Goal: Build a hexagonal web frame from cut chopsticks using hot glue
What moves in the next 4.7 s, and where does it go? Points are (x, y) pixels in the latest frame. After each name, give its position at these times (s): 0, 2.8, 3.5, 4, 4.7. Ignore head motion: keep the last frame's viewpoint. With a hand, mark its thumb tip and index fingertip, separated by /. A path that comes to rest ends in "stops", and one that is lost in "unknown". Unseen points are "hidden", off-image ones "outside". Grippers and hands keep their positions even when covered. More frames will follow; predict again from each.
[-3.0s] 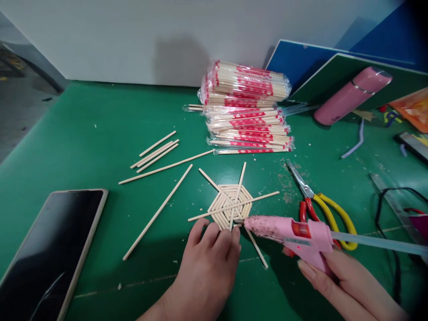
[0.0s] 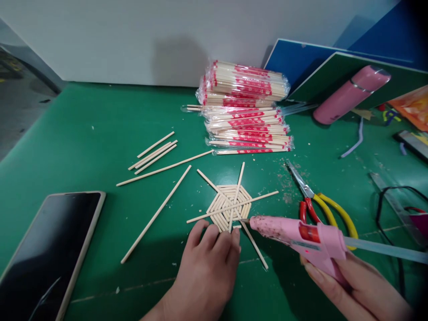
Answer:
pink hot glue gun: (309, 240) (355, 198) stops
cut chopstick spoke: (255, 245) (255, 245) (250, 237) (246, 232) (245, 227)
left hand: (236, 249)/(241, 235) (235, 243)/(240, 229) (233, 242)/(236, 230) stops
right hand: (309, 272)/(298, 249) (355, 208)/(370, 197) (250, 230)/(245, 231) (248, 227)/(241, 226) (244, 224)/(243, 221)

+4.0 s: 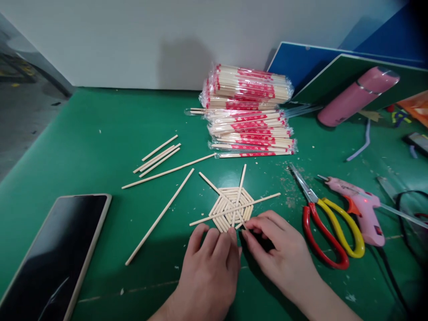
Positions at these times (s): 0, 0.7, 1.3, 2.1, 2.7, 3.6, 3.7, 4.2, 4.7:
cut chopstick spoke: (248, 236) (247, 231) (246, 226) (252, 233) (258, 241) (250, 231) stops
left hand: (236, 248)/(238, 232) (237, 247)/(236, 232) (237, 246)/(235, 234) (239, 249)/(238, 233) (234, 230)/(242, 213) (232, 221)/(246, 210) stops
right hand: (250, 232)/(244, 230) (247, 229)/(245, 226) (245, 227)/(248, 221) (263, 232)/(263, 222) (258, 237)/(256, 229) (247, 225)/(248, 223) stops

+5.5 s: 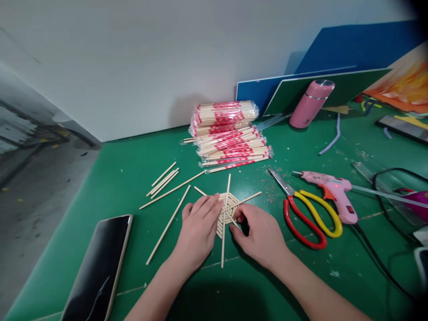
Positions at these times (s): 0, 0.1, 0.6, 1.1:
left hand: (215, 217)/(226, 203) (219, 219)/(230, 206) (225, 224)/(234, 212) (225, 226)/(233, 213)

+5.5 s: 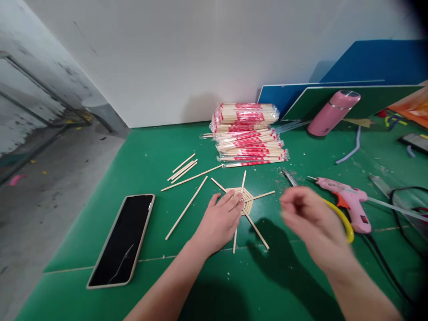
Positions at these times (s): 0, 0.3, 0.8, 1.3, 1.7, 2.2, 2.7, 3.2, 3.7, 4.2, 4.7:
cut chopstick spoke: (256, 230) (251, 220) (249, 218) (249, 217) (249, 218) (249, 217) (249, 217) (257, 229) stops
left hand: (240, 216)/(247, 205) (239, 216)/(247, 205) (239, 215)/(248, 204) (238, 215)/(248, 205) (239, 216)/(248, 204) (239, 216)/(248, 204) (238, 215)/(248, 204) (236, 210)/(246, 198) (241, 203)/(246, 192) (242, 205)/(246, 195) (242, 205)/(246, 196)

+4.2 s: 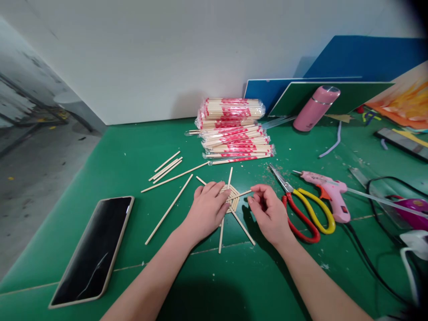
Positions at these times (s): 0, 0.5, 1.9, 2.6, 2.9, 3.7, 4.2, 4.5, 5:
cut chopstick spoke: (243, 226) (243, 226) (237, 219) (235, 216) (236, 215) (241, 227) stops
left hand: (227, 203)/(232, 193) (227, 203)/(232, 194) (228, 203)/(233, 194) (226, 204)/(233, 197) (225, 205)/(232, 195) (225, 205)/(231, 190) (229, 210)/(234, 205) (222, 210)/(235, 198) (225, 219)/(233, 205)
right hand: (251, 200)/(251, 191) (249, 201)/(248, 192) (233, 214)/(235, 195) (232, 210)/(231, 198) (230, 210)/(227, 207) (248, 209)/(246, 203) (247, 211)/(243, 206) (246, 211)/(243, 206) (246, 210)/(245, 197)

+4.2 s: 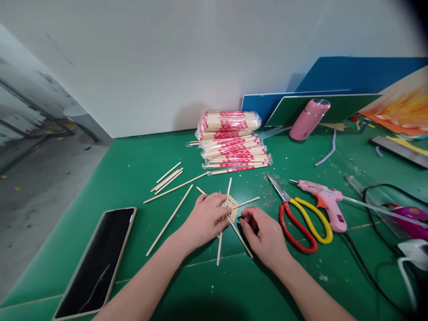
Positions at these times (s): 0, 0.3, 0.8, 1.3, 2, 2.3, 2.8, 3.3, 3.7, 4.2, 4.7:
cut chopstick spoke: (241, 238) (241, 238) (241, 238) (237, 233) (236, 226) (235, 227) (235, 227) (236, 231) (240, 238) stops
left hand: (228, 221)/(233, 215) (220, 221)/(233, 208) (224, 229)/(232, 215) (222, 228)/(232, 215) (221, 227)/(232, 217) (221, 227)/(232, 217) (222, 226)/(231, 216) (223, 226)/(232, 216) (221, 227)/(232, 217) (218, 224)/(231, 210) (215, 212)/(222, 203)
right hand: (245, 222)/(241, 216) (244, 222)/(241, 216) (245, 220)/(243, 207) (239, 221)/(237, 205) (234, 219)/(235, 203) (235, 222)/(232, 205) (235, 221)/(233, 205) (234, 226)/(232, 204) (245, 216)/(240, 204) (254, 211)/(246, 206) (259, 216)/(250, 210)

